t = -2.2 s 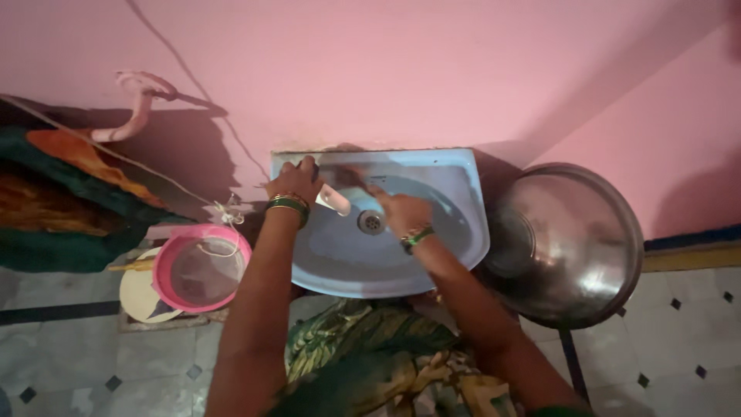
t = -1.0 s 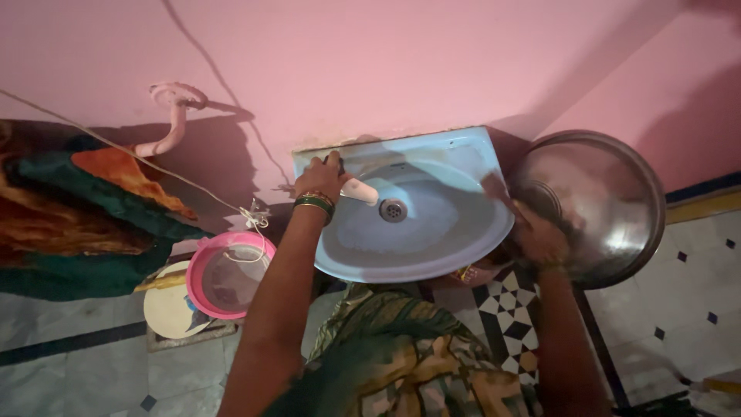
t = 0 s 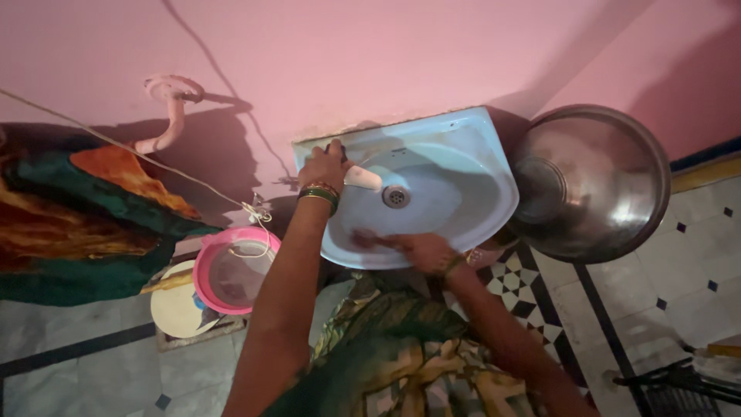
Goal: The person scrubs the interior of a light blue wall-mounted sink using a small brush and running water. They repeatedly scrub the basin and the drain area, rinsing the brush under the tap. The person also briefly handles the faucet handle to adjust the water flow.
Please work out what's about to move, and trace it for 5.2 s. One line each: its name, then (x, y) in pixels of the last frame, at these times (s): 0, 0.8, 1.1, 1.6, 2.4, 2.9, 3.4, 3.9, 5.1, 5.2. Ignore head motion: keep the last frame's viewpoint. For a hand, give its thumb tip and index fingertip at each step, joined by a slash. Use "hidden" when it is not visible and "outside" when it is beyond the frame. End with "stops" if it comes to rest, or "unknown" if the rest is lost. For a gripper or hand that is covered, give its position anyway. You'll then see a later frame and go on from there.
small red scrub brush: (380, 241) (365, 216) (372, 204) (464, 188) (499, 191) (372, 161) (427, 155) (437, 156) (499, 169) (508, 189)
right hand: (409, 245)/(393, 234) (385, 215)/(382, 215) (386, 203)/(389, 204) (469, 195)/(469, 196) (511, 196)/(517, 203) (402, 184)/(394, 168) (443, 176)/(441, 164) (444, 176)/(443, 169) (508, 185)/(508, 178) (520, 206)/(521, 200)

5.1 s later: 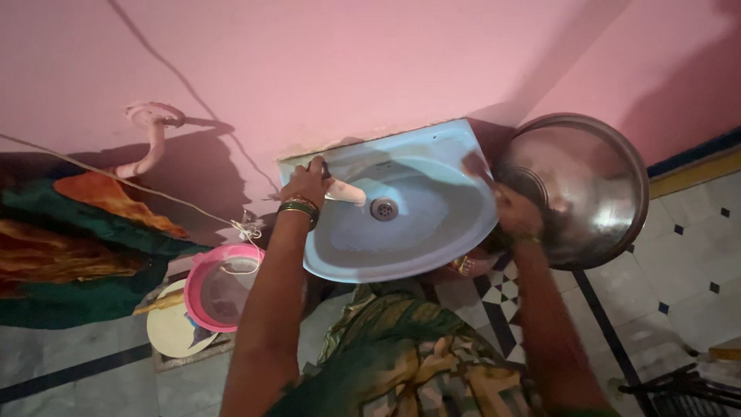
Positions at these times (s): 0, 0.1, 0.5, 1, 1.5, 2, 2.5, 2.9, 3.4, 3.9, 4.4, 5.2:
small red scrub brush: (485, 178) (494, 198) (474, 201) (367, 202) (424, 173) (382, 198) (438, 201) (357, 230) (418, 205) (430, 221) (391, 235) (442, 203)
right hand: (494, 194)/(494, 187) (508, 214)/(508, 208) (480, 217)/(483, 208) (395, 204)/(391, 199) (452, 186)/(446, 182) (404, 199)/(399, 199) (451, 207)/(446, 203) (374, 227)/(366, 225) (428, 208)/(423, 206) (435, 222)/(424, 222) (408, 233)/(395, 235) (451, 203)/(447, 204)

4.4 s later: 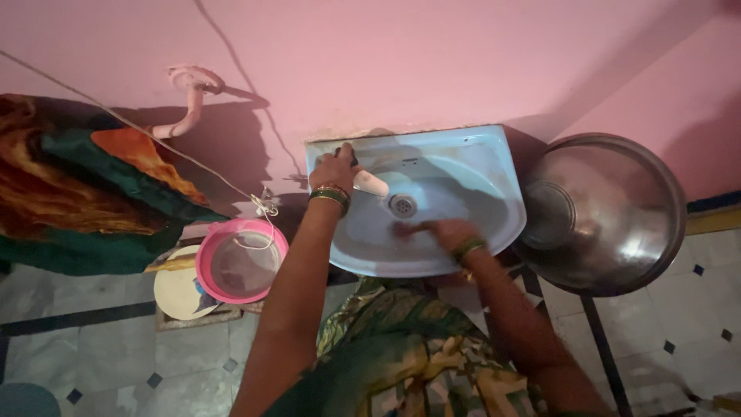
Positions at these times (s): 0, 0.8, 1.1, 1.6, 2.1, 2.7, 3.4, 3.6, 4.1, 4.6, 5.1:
small red scrub brush: (415, 228) (469, 203) (405, 241) (353, 208) (478, 225) (479, 204) (477, 209) (391, 239) (445, 215) (465, 205) (416, 209)
right hand: (432, 229)/(418, 229) (479, 204)/(474, 205) (430, 241)/(418, 233) (369, 221)/(355, 208) (477, 236)/(467, 225) (486, 210)/(480, 211) (467, 210)/(468, 211) (414, 241)/(401, 235) (445, 215)/(446, 223) (475, 208)/(465, 204) (433, 215)/(416, 209)

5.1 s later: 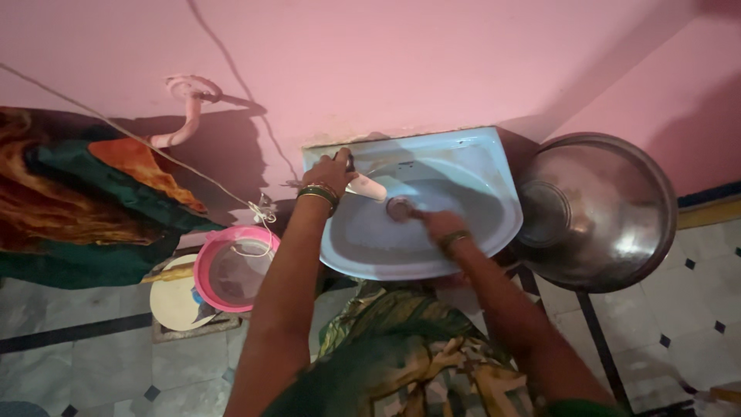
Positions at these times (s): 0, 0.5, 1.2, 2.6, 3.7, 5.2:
small red scrub brush: (411, 213) (371, 225) (388, 242) (447, 206) (370, 233) (397, 237)
right hand: (429, 219)/(411, 214) (391, 228)/(383, 225) (407, 247)/(393, 241) (455, 210)/(452, 207) (392, 240)/(381, 232) (414, 238)/(402, 235)

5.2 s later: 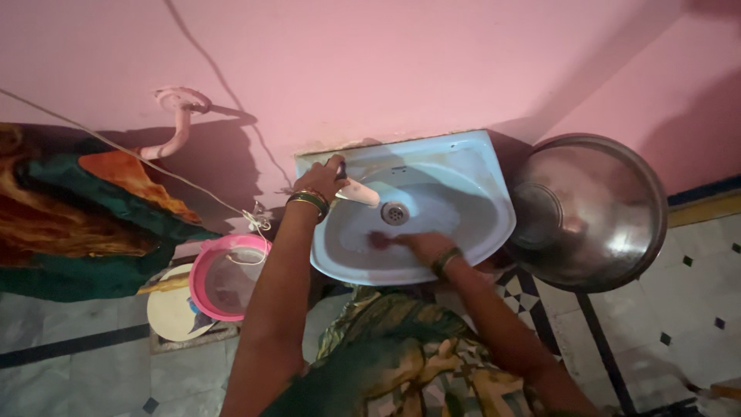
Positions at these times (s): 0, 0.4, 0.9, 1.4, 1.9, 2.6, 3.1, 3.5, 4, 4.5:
small red scrub brush: (393, 241) (407, 181) (489, 179) (394, 159) (495, 182) (451, 170) (464, 176) (506, 255) (454, 273) (351, 217)
right hand: (409, 241)/(398, 238) (423, 198)/(417, 180) (492, 193)/(488, 177) (415, 181)/(404, 162) (502, 199)/(499, 182) (450, 184)/(449, 170) (476, 195)/(466, 177) (520, 274)/(513, 252) (480, 290)/(465, 270) (366, 236)/(356, 223)

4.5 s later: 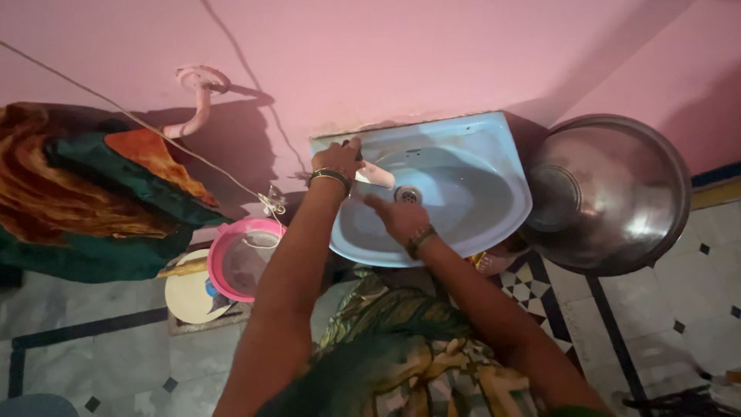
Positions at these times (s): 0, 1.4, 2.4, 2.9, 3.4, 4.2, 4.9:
small red scrub brush: (365, 198) (376, 216) (446, 216) (443, 193) (435, 194) (490, 205) (467, 199)
right hand: (379, 217)/(369, 204) (397, 224)/(386, 217) (442, 218)/(453, 218) (457, 195)/(453, 194) (443, 204)/(442, 205) (484, 208)/(482, 210) (466, 202)/(459, 202)

